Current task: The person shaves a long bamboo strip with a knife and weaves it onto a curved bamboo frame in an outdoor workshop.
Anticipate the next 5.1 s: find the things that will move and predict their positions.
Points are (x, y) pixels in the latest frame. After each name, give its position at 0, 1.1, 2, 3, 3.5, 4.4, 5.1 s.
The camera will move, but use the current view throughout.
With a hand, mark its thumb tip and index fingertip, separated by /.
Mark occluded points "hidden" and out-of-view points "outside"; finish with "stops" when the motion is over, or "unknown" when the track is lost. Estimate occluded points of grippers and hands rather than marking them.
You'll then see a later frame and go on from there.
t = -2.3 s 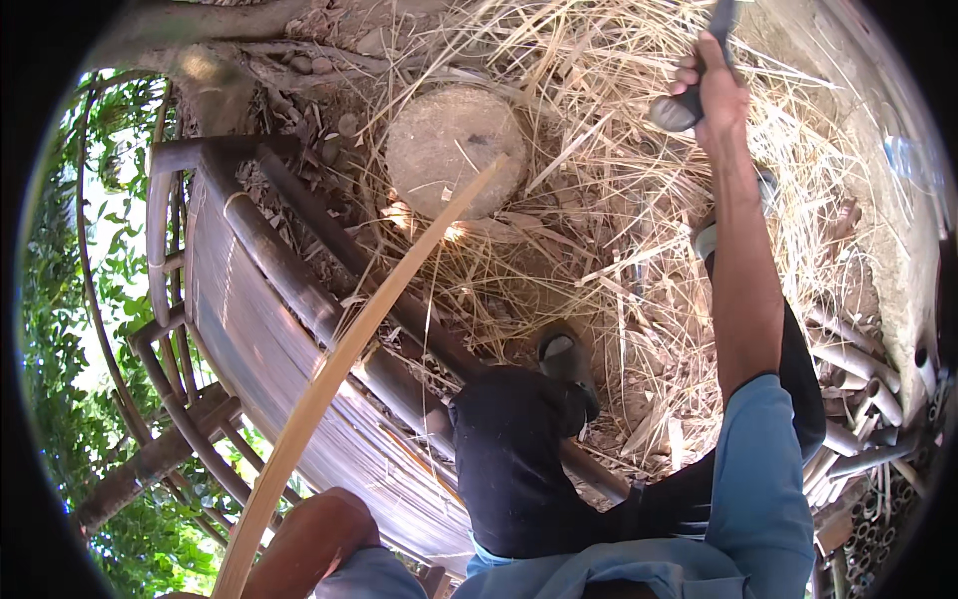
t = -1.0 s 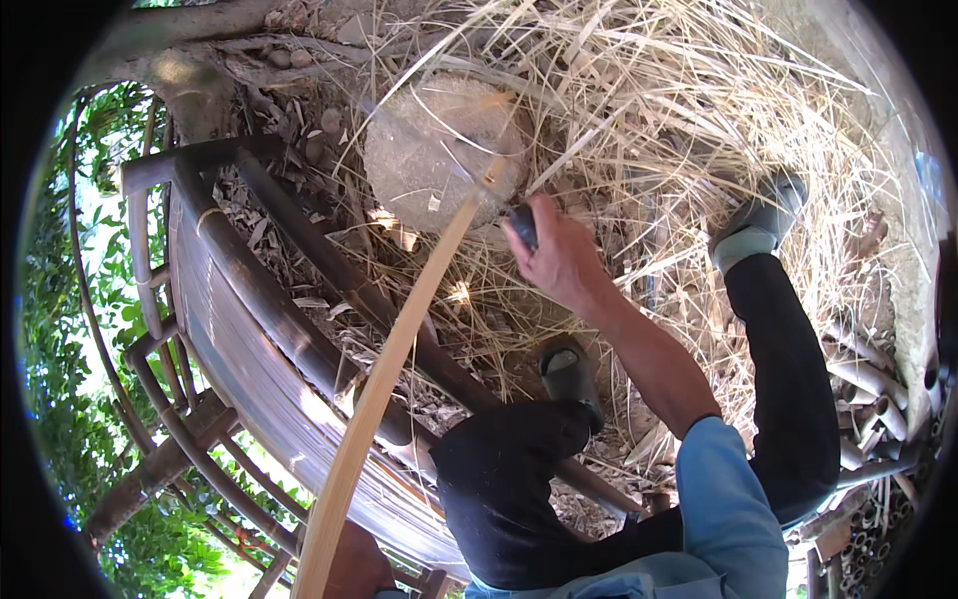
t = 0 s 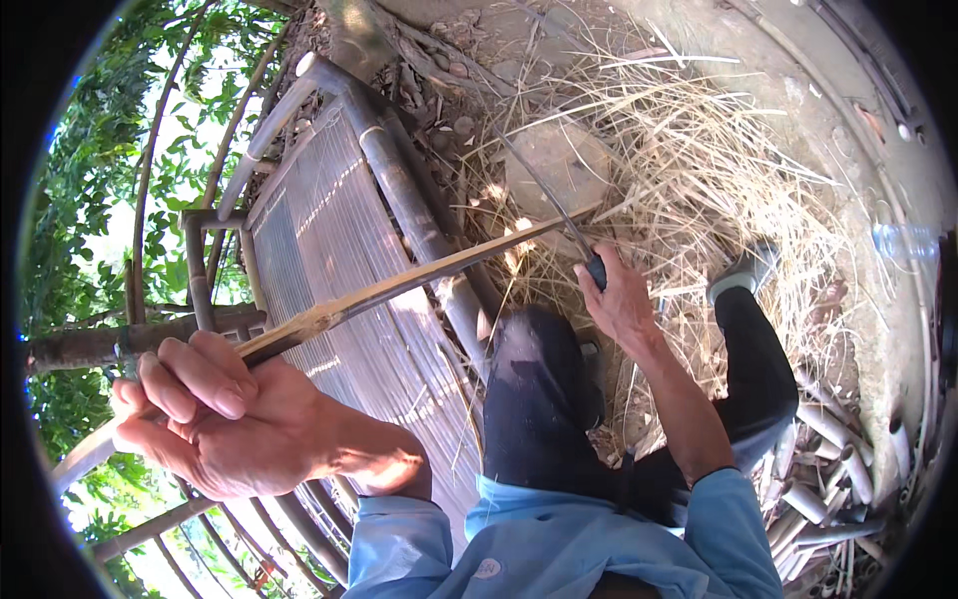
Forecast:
long bamboo strip: (326, 316) (382, 352) (351, 310) (352, 328) (376, 358) (364, 353) (362, 318)
black-handled long knife: (551, 202) (388, 310) (569, 216) (516, 188) (421, 256) (500, 218) (563, 185)
left hand: (123, 441)/(149, 403) (211, 502)/(259, 452) (154, 417)/(191, 415) (194, 497)/(228, 445) (247, 532)/(268, 478) (232, 517)/(262, 469) (184, 448)/(224, 446)
right hand: (581, 263)/(595, 249) (505, 358)/(515, 344) (575, 243)/(582, 240) (558, 268)/(575, 259) (516, 340)/(526, 322) (558, 295)/(564, 289) (587, 236)/(592, 238)

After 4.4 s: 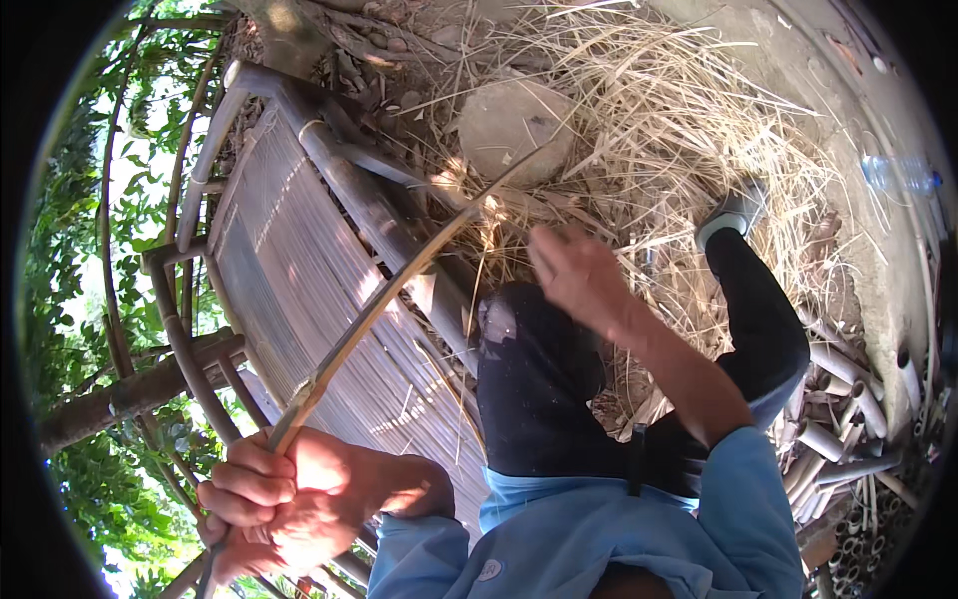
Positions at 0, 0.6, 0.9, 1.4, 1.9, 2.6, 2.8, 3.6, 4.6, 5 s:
long bamboo strip: (317, 385) (320, 336) (331, 331) (342, 317) (345, 321) (334, 381) (338, 386) (339, 349) (340, 379) (358, 318)
black-handled long knife: (449, 196) (519, 147) (556, 163) (512, 151) (555, 152) (337, 350) (407, 259) (561, 159) (462, 179) (578, 162)
left hand: (231, 584)/(242, 535) (174, 519)/(210, 506) (164, 514)/(185, 500) (165, 530)/(169, 494) (159, 517)/(146, 485) (213, 579)/(216, 542) (219, 584)/(233, 552) (193, 562)/(199, 527) (220, 594)/(239, 560) (150, 581)/(182, 556)
right hand: (529, 271)/(535, 264) (553, 197)/(559, 199) (562, 192)/(567, 186) (546, 199)/(554, 191) (577, 197)/(583, 188) (486, 354)/(474, 324) (508, 297)/(511, 281) (588, 216)/(590, 203) (539, 248)/(545, 240) (597, 217)/(600, 194)

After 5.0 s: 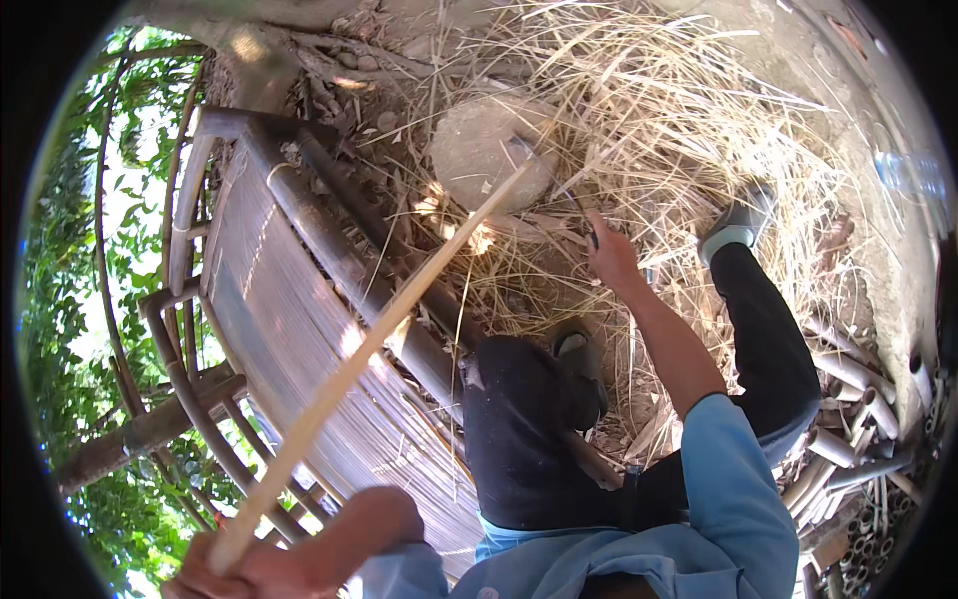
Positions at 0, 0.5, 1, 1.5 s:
long bamboo strip: (314, 419) hidden hidden (96, 349)
black-handled long knife: (557, 181) (648, 78) (630, 180) (282, 408)
right hand: (581, 240)/(584, 214) (677, 177)/(692, 176) (647, 410)/(672, 370) (398, 541)/(534, 458)

